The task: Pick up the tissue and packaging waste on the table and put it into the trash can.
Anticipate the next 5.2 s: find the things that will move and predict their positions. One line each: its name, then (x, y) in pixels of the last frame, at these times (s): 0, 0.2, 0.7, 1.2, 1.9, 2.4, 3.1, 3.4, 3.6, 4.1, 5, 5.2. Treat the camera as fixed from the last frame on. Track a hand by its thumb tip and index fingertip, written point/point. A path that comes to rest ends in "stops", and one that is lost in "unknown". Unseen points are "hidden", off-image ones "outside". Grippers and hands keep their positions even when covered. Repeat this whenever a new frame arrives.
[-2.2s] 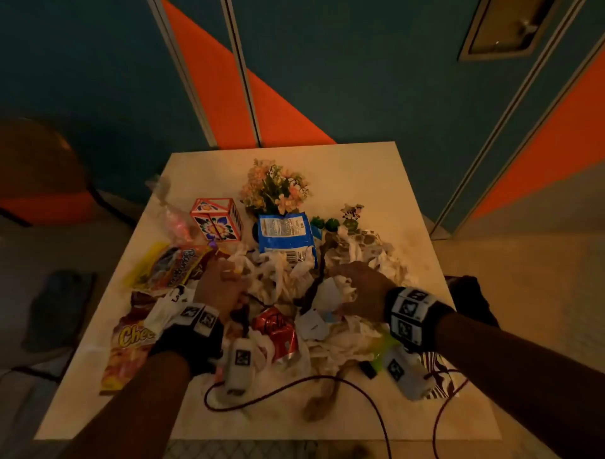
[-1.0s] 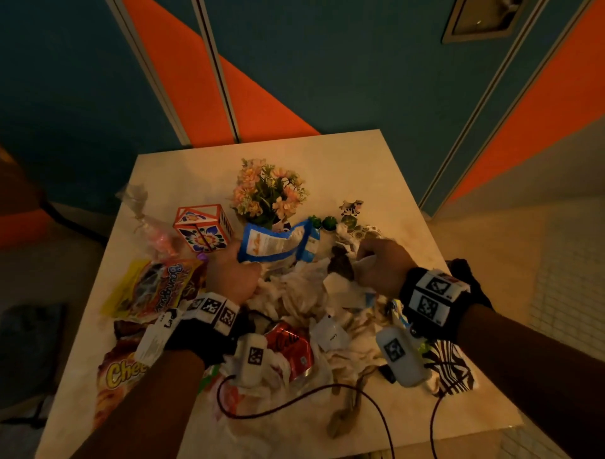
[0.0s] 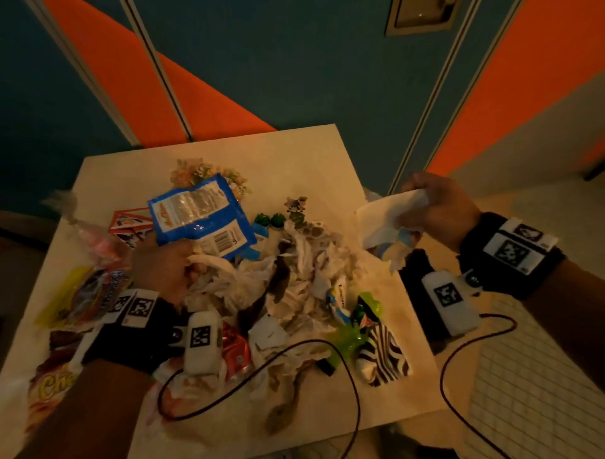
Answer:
blue snack bag: (201, 219) (259, 191) (391, 227) (428, 239) (434, 261) (440, 280) hidden hidden hidden hidden hidden hidden
white paper scrap: (389, 221) (448, 218) (439, 277) hidden hidden hidden hidden hidden hidden hidden hidden hidden
crushed blue and white Laguna carton: (338, 301) (338, 301) (338, 301) (338, 301) (338, 301) (338, 300) (337, 299) (325, 306) (322, 293) (328, 244) (343, 220) (349, 217)
dark scrap with tissue strips: (268, 292) (268, 292) (268, 292) (268, 292) (268, 292) (268, 292) (268, 292) (268, 292) (278, 265) (272, 268) (272, 262) (277, 266)
left hand: (194, 246)/(194, 228) (248, 221)/(247, 200) (383, 241)/(384, 223) (425, 249)/(420, 241) (444, 278)/(420, 268) (415, 215)/(415, 213) (287, 285)/(280, 272) (286, 308)/(289, 262) (277, 309)/(288, 277) (263, 280)/(258, 279) (291, 296)/(290, 276) (275, 287)/(272, 272)
right hand: (398, 223)/(406, 204) (455, 218)/(468, 203) (448, 276)/(449, 269) (440, 294)/(438, 286) (511, 326)/(504, 323) (442, 252)/(444, 252) (343, 307)/(315, 280) (332, 306)/(318, 287) (327, 300)/(317, 281) (321, 252)/(326, 239) (335, 230)/(342, 213) (341, 226)/(350, 210)

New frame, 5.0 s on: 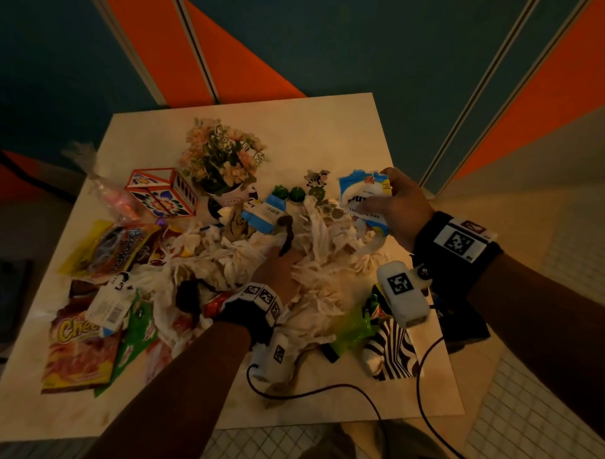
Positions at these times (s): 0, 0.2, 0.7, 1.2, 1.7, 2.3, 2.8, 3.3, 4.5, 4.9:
crushed blue and white Laguna carton: (366, 198) (374, 195) (420, 171) (533, 213) (467, 267) hidden hidden hidden hidden hidden
dark scrap with tissue strips: (286, 237) (291, 242) (279, 173) (459, 184) (478, 224) (461, 267) (475, 272) hidden hidden hidden
crumpled white tissue: hidden hidden hidden hidden hidden (309, 234) (309, 234) hidden (297, 217) (279, 205)
brown-stained tissue wad: hidden hidden hidden hidden hidden (364, 238) (364, 238) (364, 238) (355, 239) (360, 216)
left hand: (302, 274)/(304, 253) (285, 263)/(284, 247) (266, 189)/(258, 175) (444, 196)/(461, 188) (469, 238)/(480, 233) (453, 265)/(433, 270) (478, 251)/(466, 252) (381, 187)/(382, 187) (299, 224)/(288, 214) (276, 208)/(285, 199)
right hand: (355, 208)/(366, 190) (363, 205)/(375, 187) (405, 182)/(414, 158) (517, 213)/(527, 194) (467, 269)/(469, 264) (504, 288)/(500, 287) (521, 287)/(517, 287) (429, 240)/(426, 234) (363, 250)/(365, 244) (360, 228)/(364, 211)

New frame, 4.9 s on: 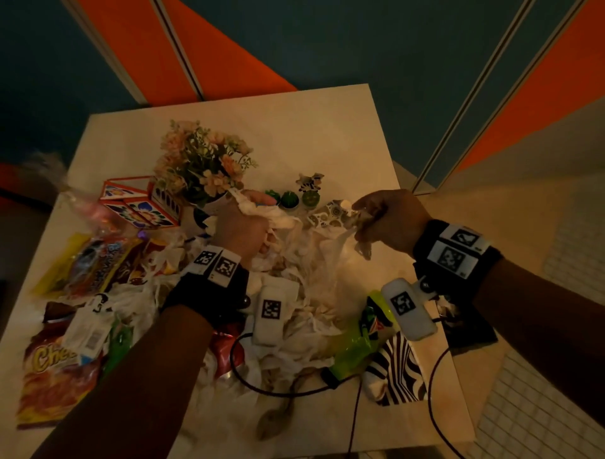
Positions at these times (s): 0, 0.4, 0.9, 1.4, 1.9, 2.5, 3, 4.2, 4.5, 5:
crumpled white tissue: (269, 215) (279, 197) (440, 216) (464, 281) (459, 301) (441, 297) (441, 297) hidden hidden hidden
brown-stained tissue wad: (358, 225) (394, 183) (568, 229) (532, 294) (504, 304) hidden hidden hidden hidden hidden
crushed giraffe-print paper cup with tissue: (329, 215) (329, 215) (329, 215) (329, 215) (329, 215) (329, 215) (329, 215) (342, 236) (328, 229) (282, 199)
green plastic bottle: (361, 341) (361, 341) (361, 341) (361, 341) (361, 341) (361, 341) (361, 341) (344, 337) (350, 327) (369, 298)
left hand: (264, 220)/(274, 210) (272, 180)/(292, 179) (441, 197)/(462, 194) (476, 267)/(453, 259) (468, 288)/(462, 280) (464, 192)/(469, 183) (325, 213)/(324, 203) (329, 244)/(348, 226) (328, 240)/(329, 216) (286, 212)/(284, 187)
right hand: (359, 239)/(362, 221) (389, 199)/(399, 190) (564, 237)/(601, 221) (529, 285)/(552, 289) (505, 296)/(520, 301) (490, 291)/(479, 275) (443, 246)/(439, 237) (371, 332)/(356, 306) (379, 325)/(369, 300) (397, 306)/(386, 282)

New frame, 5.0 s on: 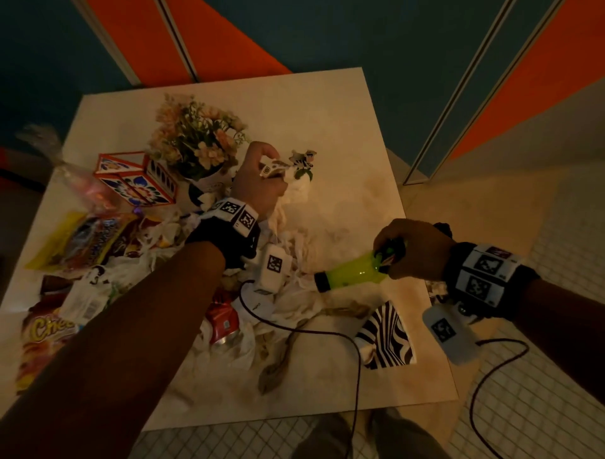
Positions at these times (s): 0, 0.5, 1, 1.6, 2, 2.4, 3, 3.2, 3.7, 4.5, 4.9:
crushed giraffe-print paper cup with tissue: (276, 170) (285, 164) (470, 194) (457, 269) (465, 271) hidden hidden hidden hidden hidden hidden
green plastic bottle: (359, 269) (384, 233) (483, 251) (545, 308) (498, 282) (436, 277) (435, 272) stops
crushed zebra-print paper cup: (385, 338) (385, 338) (385, 338) (385, 338) (385, 338) (385, 338) (385, 338) (385, 338) (380, 348) (354, 326) (318, 316)
large bunch of white tissue: hidden hidden hidden hidden hidden hidden hidden (303, 299) (303, 299) (287, 311) (276, 316)
left hand: (279, 184)/(278, 159) (287, 176)/(274, 150) (462, 211)/(464, 182) (447, 277)/(433, 260) (456, 244)/(438, 231) (480, 181)/(484, 174) (372, 232)/(376, 228) (334, 260)/(329, 256) (286, 312)/(286, 310) (283, 331)/(267, 300) (269, 342)/(260, 308)
right hand: (385, 273)/(375, 251) (411, 257)/(409, 238) (517, 280)/(518, 268) (571, 328)/(568, 316) (528, 300)/(525, 296) (467, 271)/(471, 272) (444, 284)/(429, 254) (419, 330)/(392, 286) (383, 341)/(360, 306) (356, 317)/(341, 301) (311, 298)/(294, 281)

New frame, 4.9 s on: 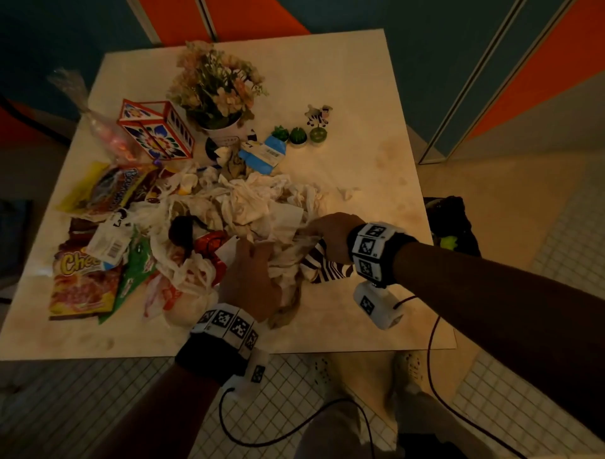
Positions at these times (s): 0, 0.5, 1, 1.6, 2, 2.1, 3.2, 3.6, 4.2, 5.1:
crushed zebra-print paper cup: (326, 263) (354, 222) (372, 198) (406, 180) (475, 182) (500, 187) (513, 266) (493, 268) (471, 259) hidden
large bunch of white tissue: (285, 262) (287, 255) (297, 248) (266, 156) (363, 132) (384, 126) (465, 235) (458, 237) (447, 241) hidden
left hand: (278, 284)/(271, 254) (292, 283)/(277, 252) (286, 259)/(285, 240) (253, 134)/(248, 128) unknown
right hand: (320, 246)/(304, 232) (351, 222)/(357, 205) (373, 199)/(374, 176) (406, 174)/(415, 162) (467, 179)/(485, 160) (496, 184)/(517, 167) (517, 266)/(518, 259) (498, 271)/(495, 263) (482, 242)/(483, 225) (360, 209)/(355, 178)

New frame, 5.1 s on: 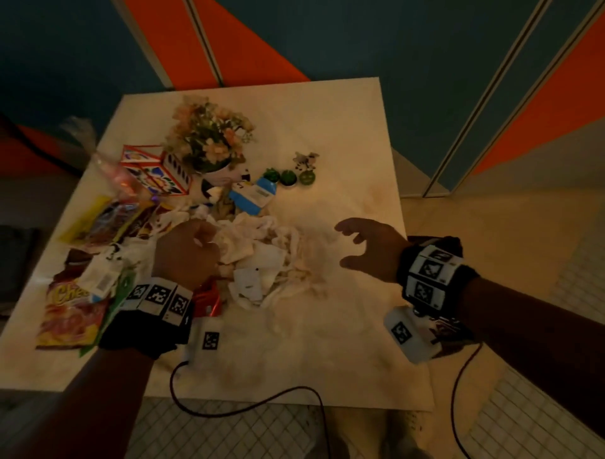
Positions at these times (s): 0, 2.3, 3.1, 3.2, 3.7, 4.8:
striped paper packaging with tissue: hidden hidden (521, 223) (505, 240) (459, 285) (462, 275)
small bunch of white tissue strips: (295, 260) (383, 223) (559, 293) (558, 303) (508, 322) hidden
right hand: (338, 259)/(336, 226) (390, 207)/(393, 206) (569, 287)/(561, 287) (567, 297)/(563, 297) (507, 315)/(505, 315) (481, 273)/(478, 260)

